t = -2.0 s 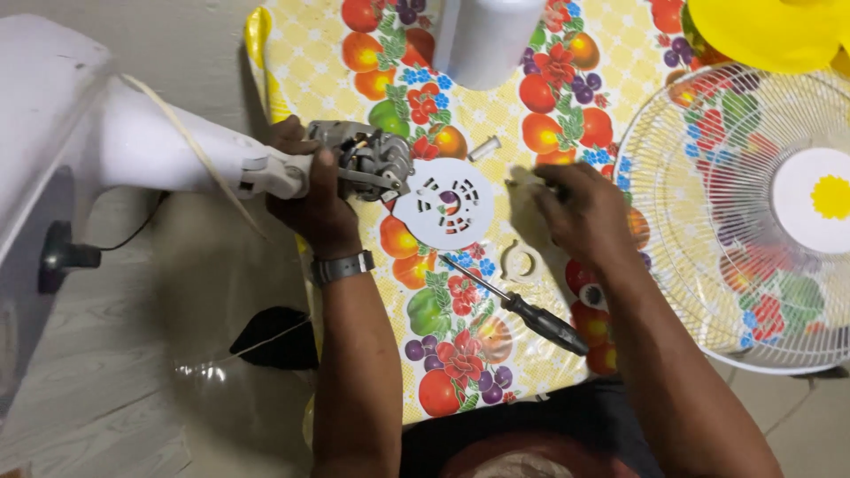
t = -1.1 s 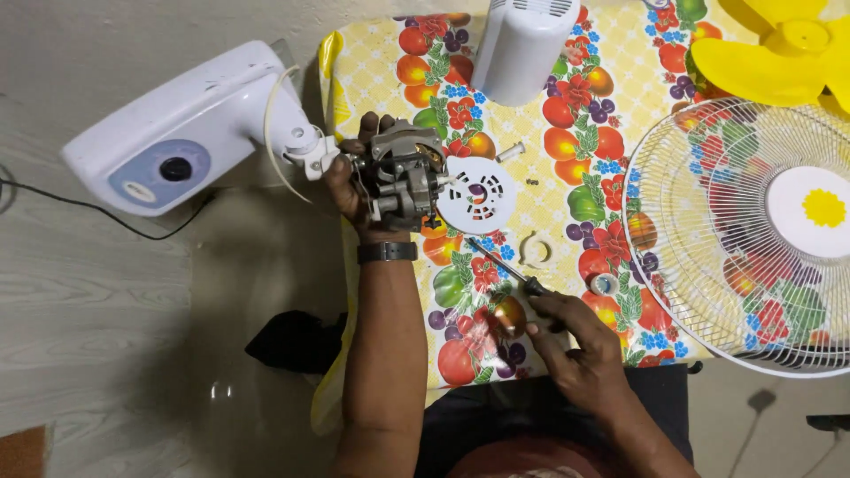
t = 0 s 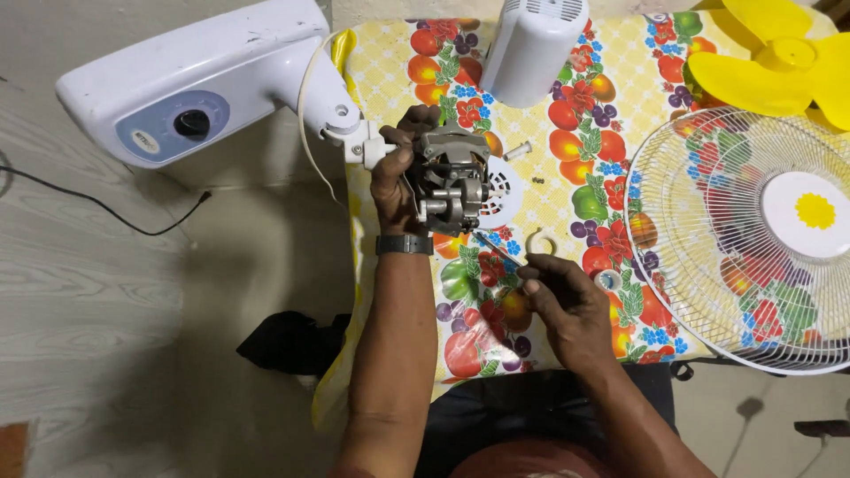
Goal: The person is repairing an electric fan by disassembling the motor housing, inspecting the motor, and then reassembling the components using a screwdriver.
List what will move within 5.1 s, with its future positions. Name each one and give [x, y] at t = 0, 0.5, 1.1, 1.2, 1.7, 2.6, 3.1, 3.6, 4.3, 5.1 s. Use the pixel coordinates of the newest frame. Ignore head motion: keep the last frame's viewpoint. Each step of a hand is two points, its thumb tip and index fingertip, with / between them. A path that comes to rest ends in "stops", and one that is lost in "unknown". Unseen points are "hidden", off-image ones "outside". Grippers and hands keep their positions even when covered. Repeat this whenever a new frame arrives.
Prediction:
white fan body with attached motor: [290, 77] [269, 91] [334, 354] [340, 357] [311, 347] [234, 340] [215, 304] [209, 326] [269, 288] [280, 285]
white vented motor cover: [534, 46] [534, 46] [534, 46] [534, 46] [534, 46] [534, 46] [609, 39] [607, 372] [497, 381] [483, 367]
left hand: [413, 152]/[409, 150] [396, 149]/[397, 159] [474, 386]/[487, 354] [483, 386]/[494, 350] [444, 378]/[462, 338] [361, 371]/[369, 336] [384, 350]/[383, 306] [328, 368]/[390, 309] [380, 339]/[386, 310] [355, 329]/[383, 298]
right hand: [526, 284]/[532, 258] [525, 308]/[566, 254] [510, 477]/[570, 342] outside/[563, 356] outside/[550, 365] [539, 66]/outside [619, 81]/outside [631, 456]/[727, 363] [500, 443]/[571, 380] [478, 428]/[533, 366]

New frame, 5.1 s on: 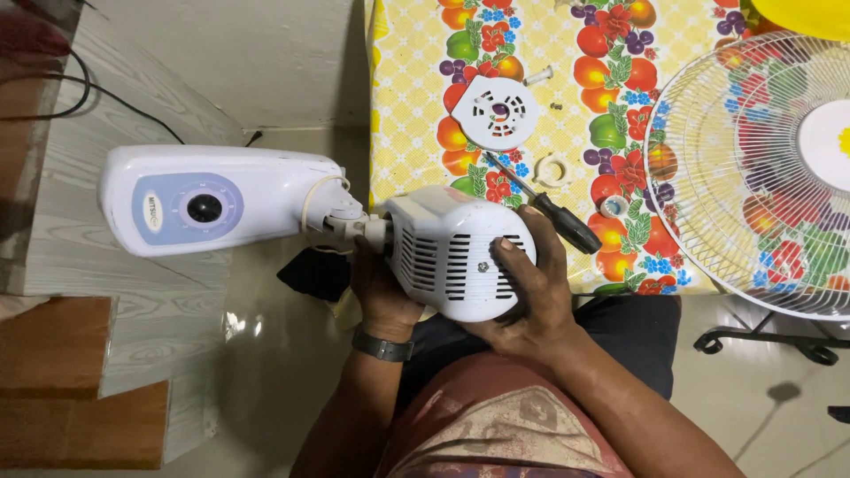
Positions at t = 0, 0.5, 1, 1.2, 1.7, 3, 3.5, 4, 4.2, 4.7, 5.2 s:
white fan body with attached motor: [290, 195] [293, 197] [294, 201] [292, 201] [294, 207] [297, 219] [299, 220] [295, 221] [299, 215] [308, 215] [314, 200]
white vented motor cover: [458, 252] [460, 247] [462, 245] [460, 241] [464, 236] [473, 239] [472, 245] [467, 253] [461, 255] [478, 252] [523, 246]
left hand: [356, 241]/[385, 220] [362, 243]/[379, 230] [356, 240]/[386, 222] [359, 237]/[388, 222] [377, 239]/[395, 220] [386, 247]/[404, 225] [385, 249]/[402, 228] [375, 245]/[392, 227] [357, 249]/[380, 236] [372, 245]/[402, 224] [388, 241]/[424, 226]
right hand: [451, 307]/[498, 239] [455, 300]/[495, 244] [491, 295]/[497, 251] [507, 258]/[506, 251] [521, 254]/[521, 242] [532, 259]/[533, 242] [534, 272]/[535, 250] [600, 266]/[623, 256] [588, 248]/[576, 249] [473, 316]/[526, 199] [538, 326]/[604, 201]

